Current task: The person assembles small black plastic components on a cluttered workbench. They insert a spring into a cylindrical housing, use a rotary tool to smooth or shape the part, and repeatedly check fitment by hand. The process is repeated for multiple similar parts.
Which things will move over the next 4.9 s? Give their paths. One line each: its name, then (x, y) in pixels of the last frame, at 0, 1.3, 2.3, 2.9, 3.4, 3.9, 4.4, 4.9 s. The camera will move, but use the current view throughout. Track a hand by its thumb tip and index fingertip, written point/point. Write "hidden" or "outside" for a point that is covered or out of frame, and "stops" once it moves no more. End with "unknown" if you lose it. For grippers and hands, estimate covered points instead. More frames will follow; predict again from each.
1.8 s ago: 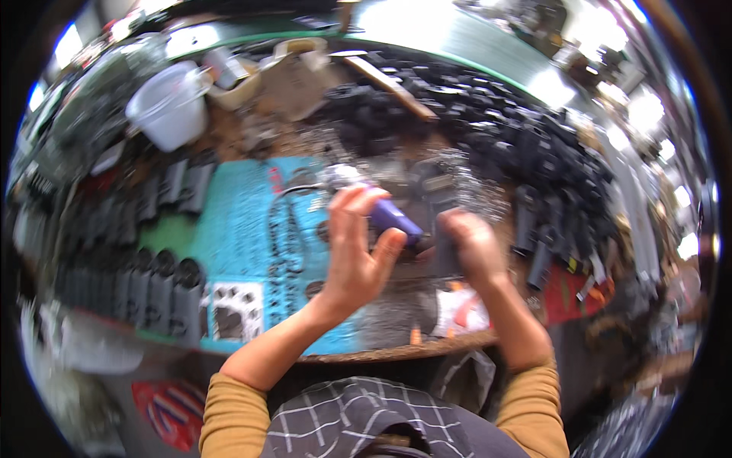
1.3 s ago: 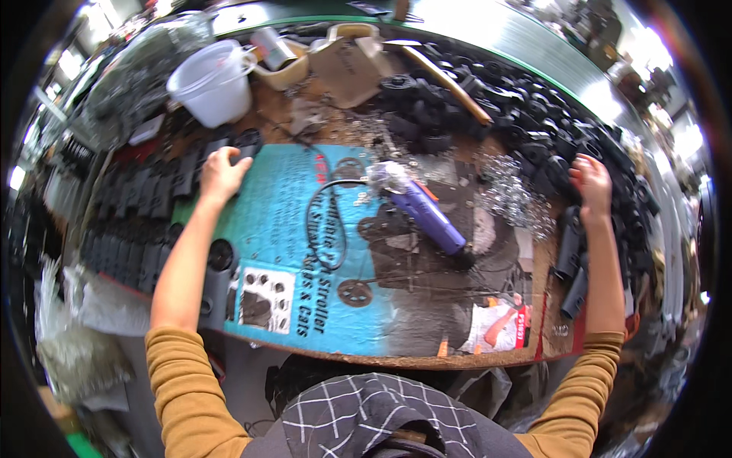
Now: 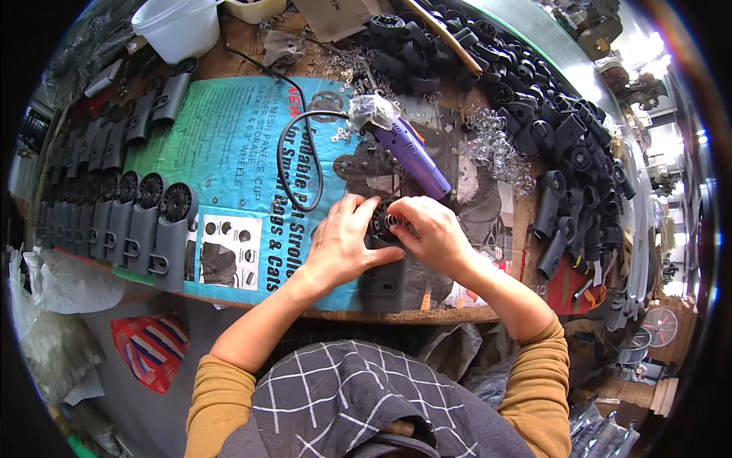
dark gray plastic joint housing: (385, 259) (387, 258) (388, 265) (393, 268) (414, 293) (377, 251) (375, 273) (370, 271)
black round plastic joint cap: hidden (438, 232) (394, 221) (415, 228) (420, 276) (379, 223) (375, 231) (380, 234)
left hand: (397, 256)/(372, 199) (397, 251)/(379, 189) (388, 242)/(374, 218) (431, 219)/(412, 222) (434, 313)/(404, 263) (393, 237)/(369, 193) (391, 246)/(383, 212) (401, 249)/(383, 206)
right hand: (393, 230)/(391, 211) (439, 250)/(450, 227) (403, 241)/(394, 212) (413, 239)/(426, 202) (409, 307)/(416, 277) (378, 261)/(381, 239) (391, 225)/(388, 222) (340, 143)/(342, 145)

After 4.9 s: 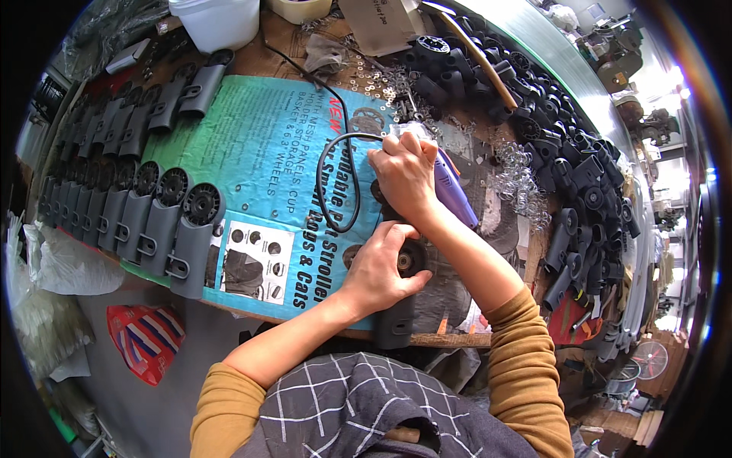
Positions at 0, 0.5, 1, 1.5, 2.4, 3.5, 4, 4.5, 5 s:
purple electric screwdriver: (451, 190) (451, 190) (451, 190) (451, 190) (423, 199) (563, 274) (546, 302) (533, 304) (530, 295)
left hand: (426, 275)/(414, 232) (426, 272)/(408, 229) (427, 274)/(409, 228) (430, 272)/(408, 226) (428, 261)/(419, 253) (429, 264)/(422, 256) (421, 262)/(416, 253) (430, 263)/(426, 225) (424, 262)/(424, 229)
right hand: (376, 162)/(377, 164) (411, 251)/(416, 249) (423, 213)/(427, 208) (412, 177)/(414, 174) (432, 235)/(429, 190) (573, 293)/(554, 225) (544, 321)/(498, 245) (523, 332)/(518, 220) (494, 320)/(489, 218)

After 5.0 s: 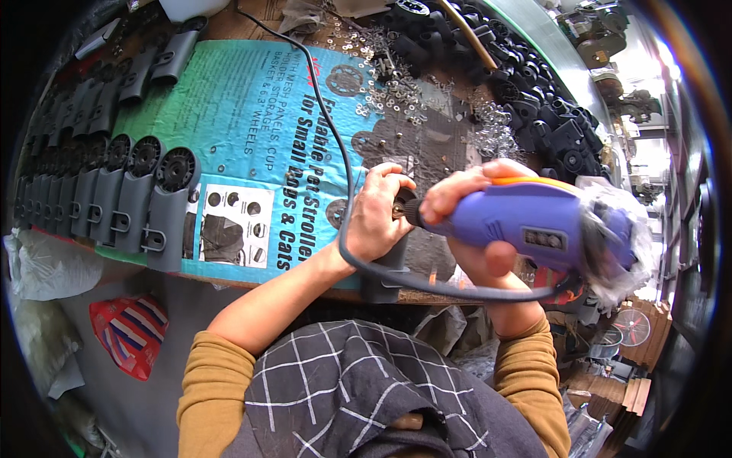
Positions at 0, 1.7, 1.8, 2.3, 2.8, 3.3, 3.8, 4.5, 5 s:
purple electric screwdriver: (535, 229) (433, 130) stops
dark gray plastic joint housing: (168, 208) (160, 206) (262, 240) (400, 245) (398, 249) (398, 238) (401, 245) stops
black round plastic joint cap: hidden hidden hidden hidden hidden (520, 114) (451, 185) (121, 361) hidden
small metal coil spring: hidden (475, 104) (492, 111) (460, 206) (424, 212) (417, 202) stops
left hand: (409, 217)/(408, 183) (175, 202)/(150, 153) (284, 248)/(257, 168) (416, 192)/(399, 160) (411, 239)/(405, 186) (410, 242)/(386, 181) (457, 177)/(439, 150) (127, 378)/(129, 369) (161, 307)/(150, 295)
right hand: (500, 258)/(481, 161) (473, 104)/(474, 101) (488, 111)/(492, 109) (452, 211)/(457, 199) (418, 222)/(423, 198) (531, 116)/(530, 102) (472, 195)/(459, 179) (293, 273)/(270, 251) (430, 237)/(428, 232)

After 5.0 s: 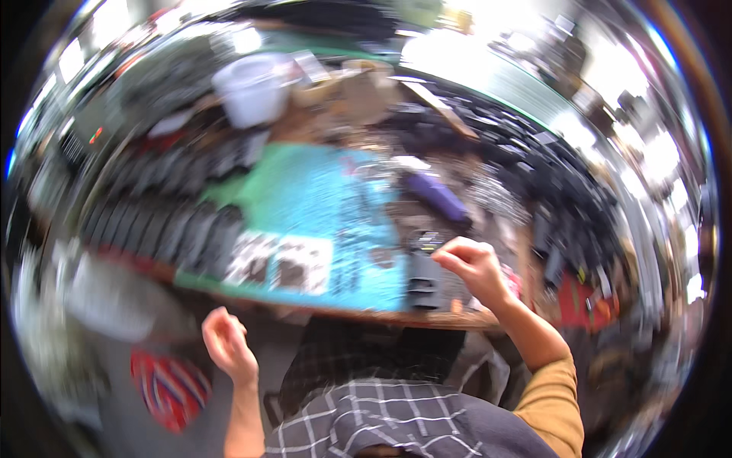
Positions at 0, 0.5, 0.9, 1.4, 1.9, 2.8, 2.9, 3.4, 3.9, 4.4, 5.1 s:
dark gray plastic joint housing: (424, 273) (424, 273) (424, 273) (424, 270) (422, 282) (422, 288) (424, 292) (425, 271) (419, 290) stops
black round plastic joint cap: hidden (522, 180) (470, 200) (465, 247) (431, 240) (444, 253) (448, 255) (431, 261) (414, 254) stops
left hand: (229, 326)/(221, 316) (408, 261)/(401, 245) (468, 208)/(452, 196) (442, 248)/(423, 225) (429, 276)/(409, 235) (448, 243)/(437, 248) (455, 251)/(447, 243) (442, 275)/(423, 242) (427, 255)/(414, 238) (429, 269)/(413, 239) (431, 268)/(414, 237)
right hand: (441, 258)/(440, 257) (513, 192)/(520, 189) (483, 210)/(485, 207) (462, 265)/(475, 246) (437, 251)/(437, 229) (437, 268)/(443, 240) (441, 281)/(438, 251) (434, 282)/(436, 262) (425, 254)/(422, 247) (389, 194)/(391, 193) (394, 202)/(395, 199)

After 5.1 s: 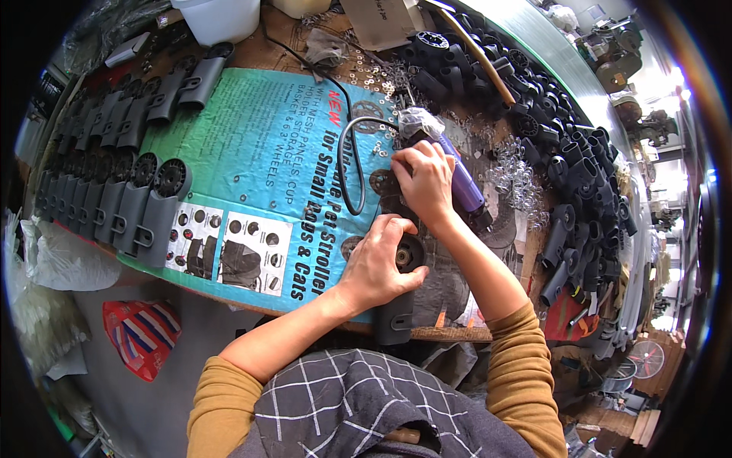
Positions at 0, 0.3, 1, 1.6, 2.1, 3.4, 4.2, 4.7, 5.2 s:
purple electric screwdriver: (460, 177) (460, 177) (460, 177) (460, 177) (460, 177) (560, 284) (535, 304) (523, 295) (419, 130)
left hand: (422, 270)/(410, 226) (422, 270)/(410, 226) (420, 268)/(405, 224) (426, 267)/(405, 225) (420, 264)/(415, 253) (420, 264)/(414, 255) (410, 260)/(415, 234) (414, 255)/(414, 226) (413, 248)/(412, 226)
right hand: (393, 164)/(395, 160) (392, 158)/(395, 155) (415, 246)/(414, 242) (402, 159)/(405, 155) (422, 254)/(432, 254) (572, 308)/(534, 243) (499, 332)/(507, 239) (500, 344)/(496, 226) (413, 164)/(439, 142)

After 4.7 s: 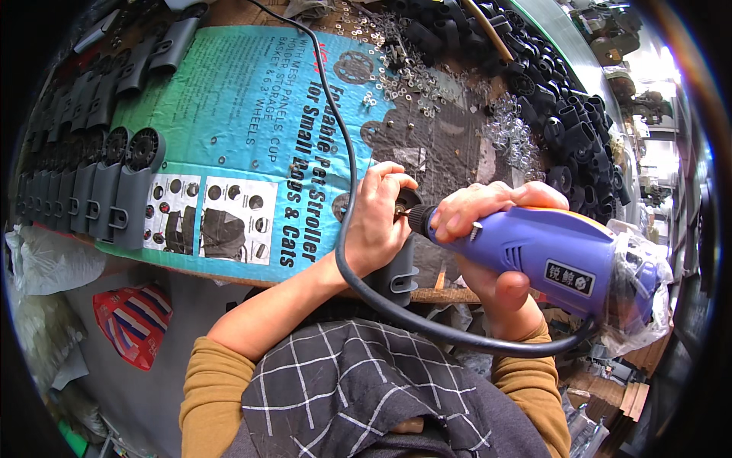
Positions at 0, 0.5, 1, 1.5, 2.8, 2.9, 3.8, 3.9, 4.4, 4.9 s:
purple electric screwdriver: (547, 258) (413, 80) (405, 110) stops
dark gray plastic joint housing: (396, 254) (393, 247) (476, 155) hidden hidden hidden hidden hidden hidden hidden
dark gray plastic joint housing: (134, 188) (134, 188) (134, 188) (137, 183) (401, 227) (400, 228) (403, 228) (402, 226) (400, 234) (401, 238)
black round plastic joint cap: (406, 207) (404, 205) (477, 115) hidden hidden hidden hidden hidden hidden hidden
black round plastic joint cap: hidden hidden hidden hidden (455, 34) (452, 35) (461, 205) (456, 209) (413, 190) (414, 190)
left hand: (410, 213)/(410, 182) (409, 206)/(407, 182) (454, 124)/(432, 85) (147, 195)/(122, 164) (406, 232)/(379, 166) (405, 232)/(379, 166) (417, 221)/(388, 159) (408, 232)/(379, 160) (399, 214)/(384, 166) (405, 205)/(379, 186)
right hand: (523, 312)/(512, 181) (407, 116)/(435, 94) (491, 159)/(479, 158) (477, 90)/(474, 83) (442, 82)/(455, 74) (442, 47)/(457, 40) (455, 217)/(470, 197) (451, 215)/(466, 198) (414, 204)/(411, 176) (407, 210)/(408, 180)

